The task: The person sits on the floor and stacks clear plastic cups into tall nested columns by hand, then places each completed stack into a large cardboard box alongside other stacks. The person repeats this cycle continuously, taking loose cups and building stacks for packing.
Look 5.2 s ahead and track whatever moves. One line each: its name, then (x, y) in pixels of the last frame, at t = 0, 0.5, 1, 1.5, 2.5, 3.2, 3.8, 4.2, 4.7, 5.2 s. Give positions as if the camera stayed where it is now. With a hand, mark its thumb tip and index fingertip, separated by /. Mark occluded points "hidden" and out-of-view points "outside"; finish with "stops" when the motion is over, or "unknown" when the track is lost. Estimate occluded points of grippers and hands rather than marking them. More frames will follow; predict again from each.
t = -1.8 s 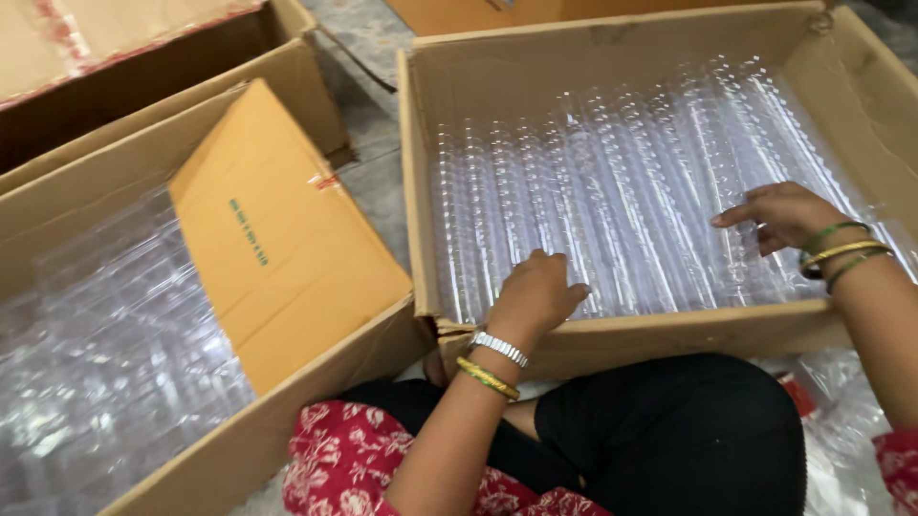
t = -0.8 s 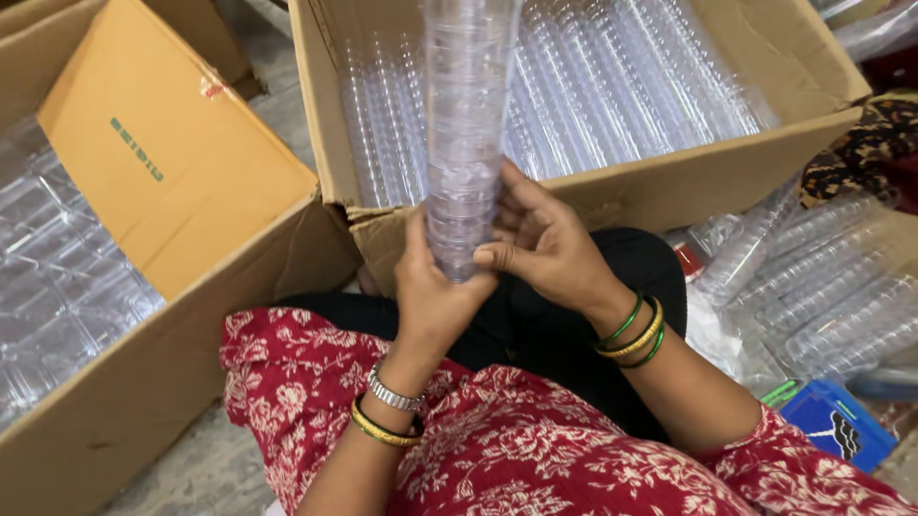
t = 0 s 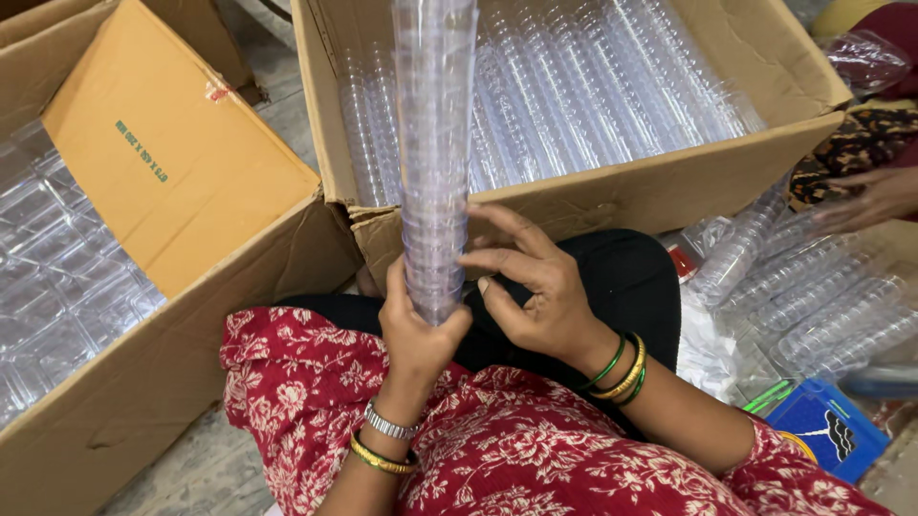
tall stack of clear plastic cups: (435, 151) (463, 144) (496, 147) (552, 213) (459, 123) (788, 274) (787, 269) stops
tall stack of clear plastic cups: hidden hidden hidden hidden hidden hidden (633, 96) (622, 78) (579, 22) (464, 157)
left hand: (461, 302)/(420, 248) (447, 325)/(411, 273) (438, 338)/(407, 289) (421, 344)/(386, 304) (507, 285)/(480, 229) (524, 182)/(495, 158) (536, 167)/(502, 160) (534, 157)/(504, 154) (556, 199)/(522, 137) (484, 298)/(461, 251)
right hand: (486, 282)/(465, 251) (501, 260)/(482, 209) (529, 227)/(549, 146) (567, 232)/(570, 181) (525, 259)/(544, 178) (794, 269)/(879, 260) (666, 160)/(683, 144) (626, 103)/(629, 120) (552, 144)/(564, 90) (522, 268)/(515, 243)

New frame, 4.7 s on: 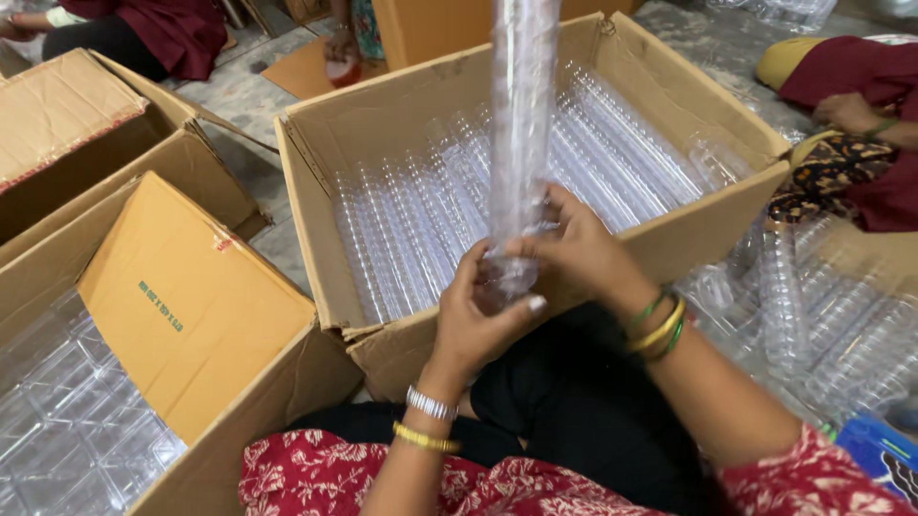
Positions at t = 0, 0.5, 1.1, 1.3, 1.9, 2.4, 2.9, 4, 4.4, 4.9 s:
tall stack of clear plastic cups: (521, 136) (441, 269) (441, 269) (448, 261) (463, 247) (489, 253) (580, 281) (830, 212) (841, 322) hidden
short stack of clear plastic cups: hidden hidden hidden hidden hidden hidden hidden (385, 273) (347, 199) (375, 201)
left hand: (528, 294)/(489, 241) (478, 399)/(450, 355) (481, 434)/(456, 390) (480, 436)/(456, 395) (472, 443)/(453, 399) (451, 446)/(424, 400) (440, 432)/(404, 403) (470, 359)/(460, 327) (402, 263)/(372, 213) (416, 259)/(397, 213)
right hand: (515, 246)/(519, 194) (507, 366)/(495, 346) (506, 401)/(480, 390) (508, 385)/(491, 338) (517, 342)/(489, 329) (537, 304)/(538, 253) (592, 301)/(592, 260) (739, 318)/(780, 291) (828, 318)/(887, 309) (667, 174)/(692, 151)

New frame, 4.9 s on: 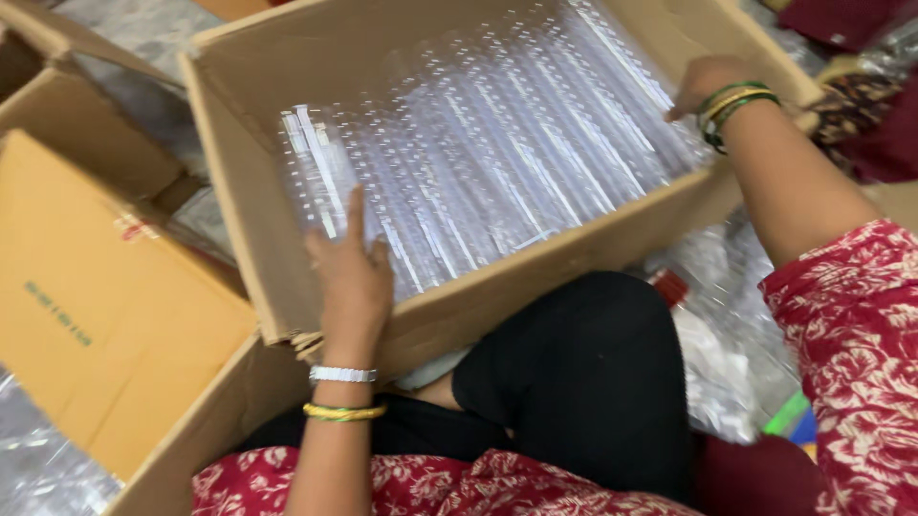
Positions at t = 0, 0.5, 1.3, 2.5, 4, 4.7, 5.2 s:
tall stack of clear plastic cups: (631, 86) (631, 86) (619, 83) (457, 271) (494, 224) (567, 299) (509, 355)
left hand: (380, 241)/(353, 185) (401, 233)/(361, 192) (399, 231)/(361, 207) (500, 413)/(442, 354) (494, 441)/(451, 379) (483, 438)/(437, 395) (456, 416)/(411, 388)
right hand: (667, 120)/(695, 92) (635, 142)/(666, 90) (618, 143)/(650, 96) (504, 388)/(499, 326) (562, 372)/(536, 350) (628, 301)/(641, 245) (658, 257)/(661, 220)

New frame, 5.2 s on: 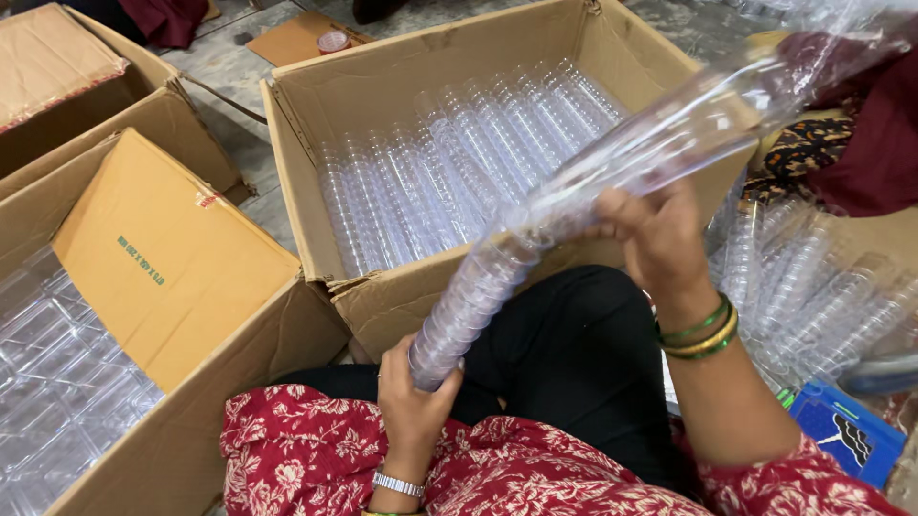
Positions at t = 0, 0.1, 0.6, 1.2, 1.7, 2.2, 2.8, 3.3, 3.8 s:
tall stack of clear plastic cups: (495, 272) (458, 290) (431, 283) (764, 164) (791, 246) (753, 252) stops
stack of clear plastic cups: (703, 115) (685, 115) (545, 152) (536, 150) (536, 150) (522, 146) (346, 162) (351, 159) (390, 177)
left hand: (453, 363)/(416, 333) (453, 361)/(415, 335) (464, 354)/(427, 330) (529, 268)/(503, 229) (432, 240)/(407, 224) (436, 230)/(413, 222) (393, 195)/(347, 193) (396, 199)/(352, 196) (417, 229)/(370, 204)
right hand: (606, 196)/(611, 175) (611, 152)/(625, 137) (536, 173)/(562, 140) (683, 289)/(761, 244) (767, 231)/(804, 207) (515, 177)/(536, 148) (415, 169)/(420, 168) (449, 224)/(460, 173) (490, 100)/(529, 93)

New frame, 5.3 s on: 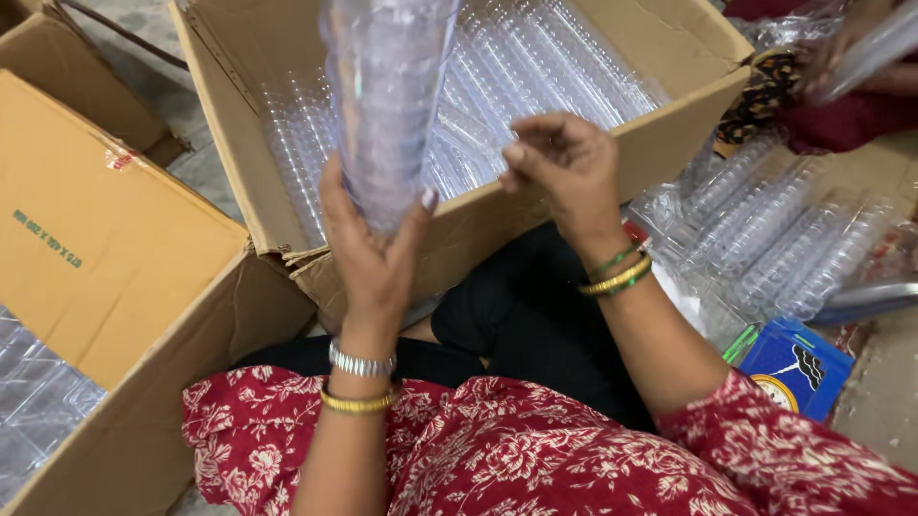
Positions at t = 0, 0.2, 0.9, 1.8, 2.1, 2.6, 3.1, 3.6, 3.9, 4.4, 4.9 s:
stack of clear plastic cups: (387, 100) (353, 147) (393, 209) (451, 174) (477, 195) (495, 253) (346, 263) (549, 137) (753, 153) (733, 198) (695, 140)
short stack of clear plastic cups: hidden hidden hidden hidden hidden hidden (461, 132) (458, 116) (458, 116) (458, 116) (437, 109)
left hand: (427, 198)/(350, 151) (428, 250)/(372, 200) (382, 298)/(424, 275) (424, 307)/(435, 279) (434, 316)/(436, 287) (437, 343)/(391, 308) (393, 342)/(355, 323) (535, 278)/(498, 218) (696, 371)/(683, 232) (484, 216)/(449, 141) (381, 179)/(353, 160)
right hand: (513, 149)/(519, 126) (515, 202)/(515, 189) (480, 301)/(448, 288) (508, 239)/(485, 209) (539, 203)/(554, 122) (554, 212)/(554, 132) (458, 130)/(497, 76) (529, 284)/(567, 191) (679, 256)/(752, 209) (731, 187)/(797, 159) (462, 155)/(461, 106)

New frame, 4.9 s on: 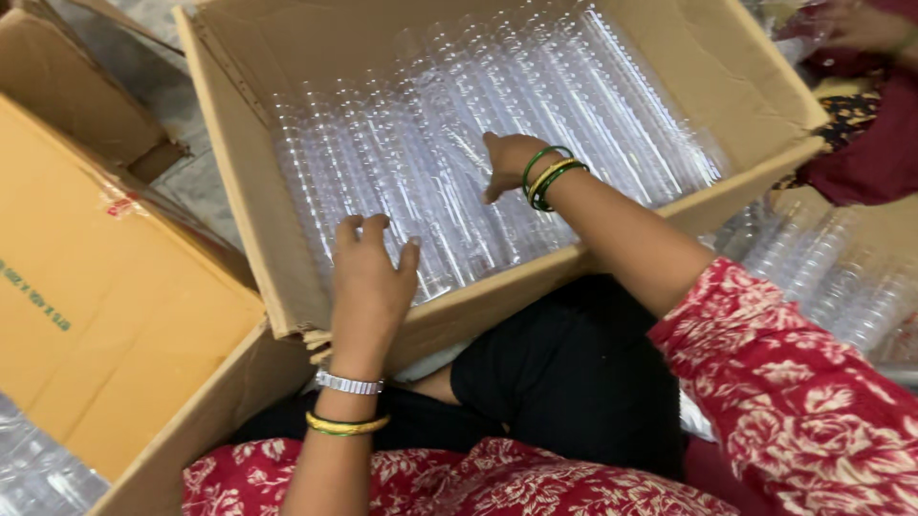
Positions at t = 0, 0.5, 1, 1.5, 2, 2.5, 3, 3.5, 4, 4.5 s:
short stack of clear plastic cups: (470, 155) (298, 146) (314, 155) (376, 174) (363, 138) (366, 150) (407, 164) (441, 203) (479, 400) (475, 405)
short stack of clear plastic cups: hidden hidden (433, 147) outside outside outside outside (566, 37) (639, 259) (534, 230)
short stack of clear plastic cups: hidden hidden hidden hidden hidden hidden (555, 9) outside outside hidden
left hand: (410, 243)/(380, 219) (391, 216)/(316, 190) (375, 226)/(327, 212) (406, 252)/(363, 219) (403, 236)/(355, 201) (404, 238)/(344, 199) (400, 249)/(351, 201) (396, 274)/(349, 229) (407, 438)/(364, 423) (453, 487)/(416, 431)
right hand: (490, 199)/(492, 142) (359, 148)/(342, 142) (397, 199)/(416, 125) (398, 34)/outside (380, 62)/outside (447, 229)/(457, 205) (558, 5)/outside outside outside (770, 464)/(860, 360)

